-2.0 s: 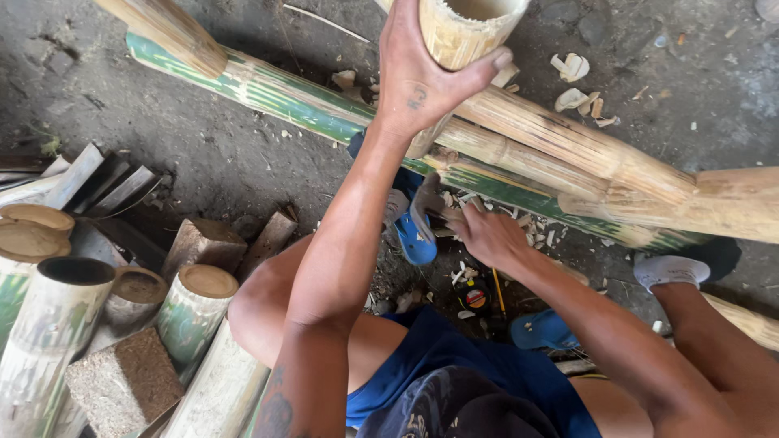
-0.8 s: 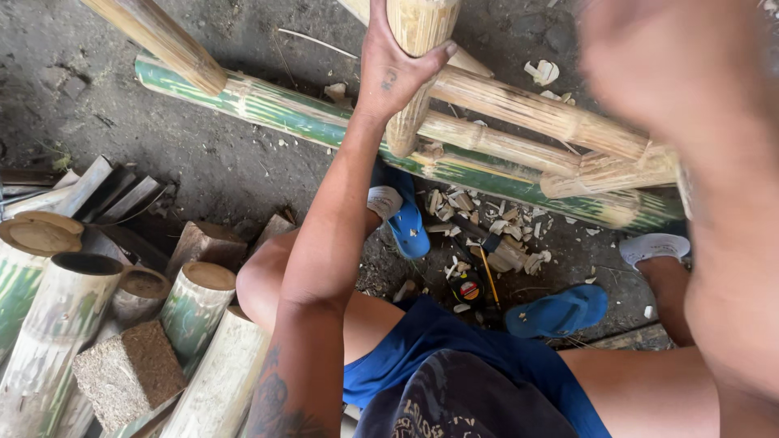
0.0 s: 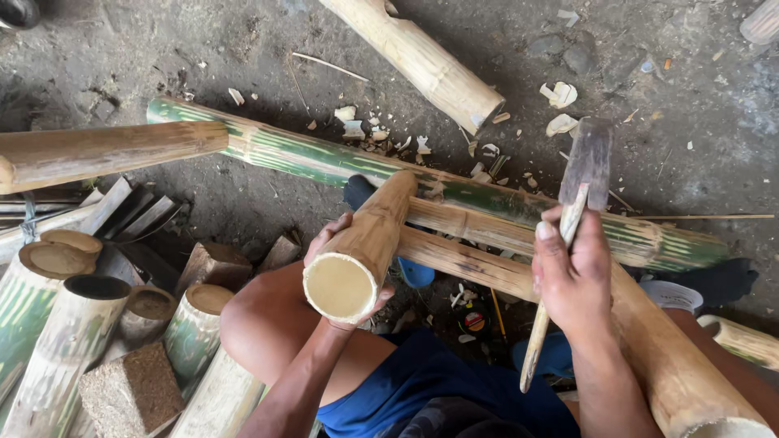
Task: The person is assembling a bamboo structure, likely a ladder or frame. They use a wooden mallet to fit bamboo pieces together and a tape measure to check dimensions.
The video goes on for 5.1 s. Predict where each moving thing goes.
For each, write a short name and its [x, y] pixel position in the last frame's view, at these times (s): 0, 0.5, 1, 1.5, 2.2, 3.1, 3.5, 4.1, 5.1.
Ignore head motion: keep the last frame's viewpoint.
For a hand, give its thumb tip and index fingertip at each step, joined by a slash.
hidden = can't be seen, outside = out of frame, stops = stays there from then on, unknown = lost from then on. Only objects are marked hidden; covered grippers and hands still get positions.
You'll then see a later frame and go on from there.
bamboo frame with green base pole, posts and rungs: [387, 209] [482, 152] [513, 160] [509, 164] [506, 164] [461, 166] [467, 173] stops
hammer with wooden handle: [570, 225] outside outside outside outside [573, 245] [544, 245] [544, 245] hidden
left hand: [398, 289]/[346, 222] [541, 126]/[464, 66] [616, 121]/[594, 33] [608, 116]/[585, 38] [605, 108]/[590, 53] [524, 93]/[496, 61] [512, 148]/[498, 138] [383, 62]/[371, 66] outside
right hand: [541, 229]/[547, 222] [753, 206]/[773, 188] outside outside outside [617, 175]/[626, 171] [551, 143]/[548, 146] [640, 6]/[631, 25] outside

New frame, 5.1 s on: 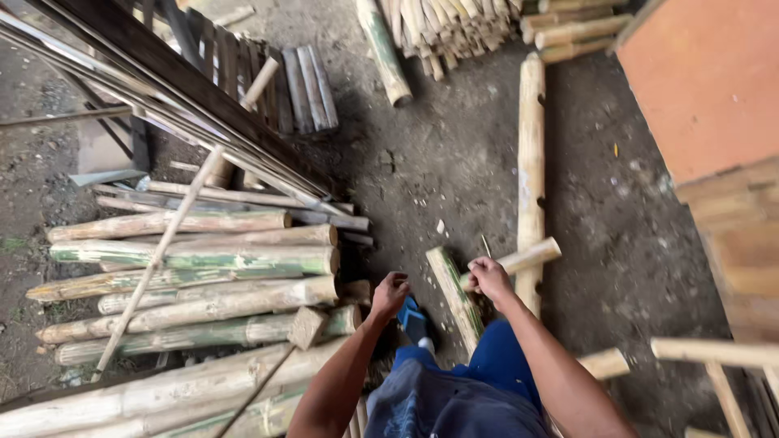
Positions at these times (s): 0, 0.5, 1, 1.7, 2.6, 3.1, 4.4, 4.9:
left hand: [408, 286]/[405, 278] [391, 184]/[390, 181] [368, 24]/[368, 27] outside outside outside outside outside
right hand: [473, 268]/[470, 271] [435, 144]/[435, 148] outside outside outside outside outside outside

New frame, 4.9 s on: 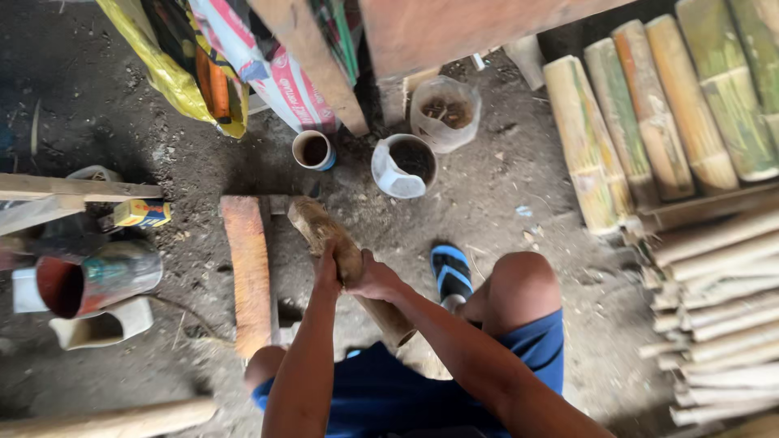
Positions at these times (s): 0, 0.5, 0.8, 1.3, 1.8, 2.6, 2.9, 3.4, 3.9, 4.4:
thick worn bamboo club: [351, 268] [428, 380] outside outside outside outside outside outside outside outside
left hand: [328, 237]/[325, 242] [404, 311]/[371, 302] outside/[568, 385] outside outside outside outside outside outside outside
right hand: [348, 295]/[366, 256] [409, 435]/[431, 370] outside outside outside outside outside outside outside outside

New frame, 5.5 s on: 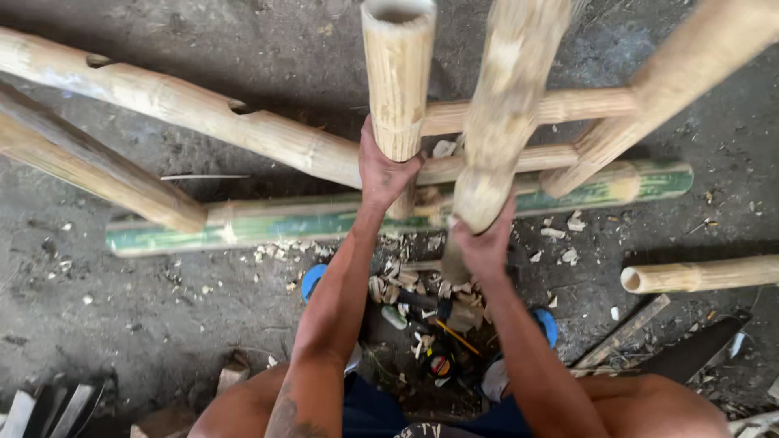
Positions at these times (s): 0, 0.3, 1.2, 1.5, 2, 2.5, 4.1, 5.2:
bamboo frame with green base pole, posts and rungs: [402, 195] [407, 220] [401, 209] [401, 213] [402, 210] [402, 213] [400, 193] [413, 227]
thick worn bamboo club: [497, 140] [544, 176] [592, 142] [658, 204] [543, 196] [496, 165] outside [666, 188]
left hand: [418, 160]/[375, 117] [449, 183]/[382, 122] [437, 167]/[389, 112] [432, 170]/[389, 121] [432, 164]/[380, 114] [431, 166]/[378, 120] [499, 161]/[520, 128] [427, 169]/[363, 127]
right hand: [453, 222]/[499, 178] [514, 270]/[586, 196] [530, 250]/[590, 149] [590, 305]/outside [509, 289]/[590, 179] [489, 272]/[552, 150] outside [671, 275]/outside

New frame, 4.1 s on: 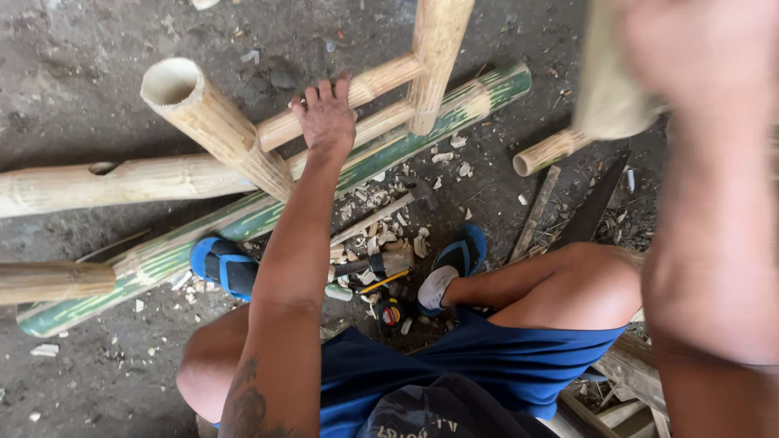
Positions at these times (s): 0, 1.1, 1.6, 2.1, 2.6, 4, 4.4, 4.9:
bamboo frame with green base pole, posts and rungs: [274, 176] [266, 189] [267, 191] [248, 205] [245, 181] [271, 207] [274, 194] [274, 194]
thick worn bamboo club: [615, 61] [413, 74] [272, 132] outside [130, 211] [380, 277] stops
left hand: [339, 110]/[341, 75] [250, 134]/[160, 117] [262, 138]/[196, 109] outside outside [269, 172]/[215, 128] [221, 170]/[227, 155] [217, 226]/[220, 224]
right hand: [582, 22]/[591, 2] [381, 104]/outside [257, 193]/[237, 82] outside [218, 276]/[193, 205] [366, 131]/[364, 149] [282, 218]/[285, 202] [236, 185]/[246, 181]

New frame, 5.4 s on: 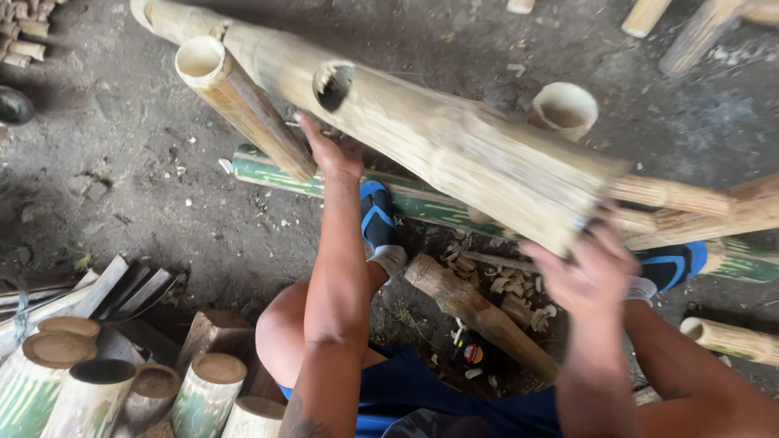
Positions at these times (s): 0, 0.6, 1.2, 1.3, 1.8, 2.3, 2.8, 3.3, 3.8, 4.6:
long bamboo pole with holes: [365, 109] [513, 129] [539, 111] [508, 86] [437, 45] [442, 61] [442, 44] [472, 62] [504, 62] [524, 56]
left hand: [295, 122]/[317, 118] [405, 160]/[441, 131] [392, 117]/[411, 88] [417, 106]/[433, 73] [470, 85]/[452, 62] [489, 101]/[479, 81] [501, 83]/[469, 65] [476, 100]/[468, 74] [508, 112]/[516, 97] [509, 96]/[507, 77]
right hand: [528, 249]/[546, 233] [658, 207]/[662, 203] [677, 225]/[684, 164] [739, 199]/[744, 135] outside outside outside/[772, 87] outside outside/[764, 80] [772, 133]/[750, 72]

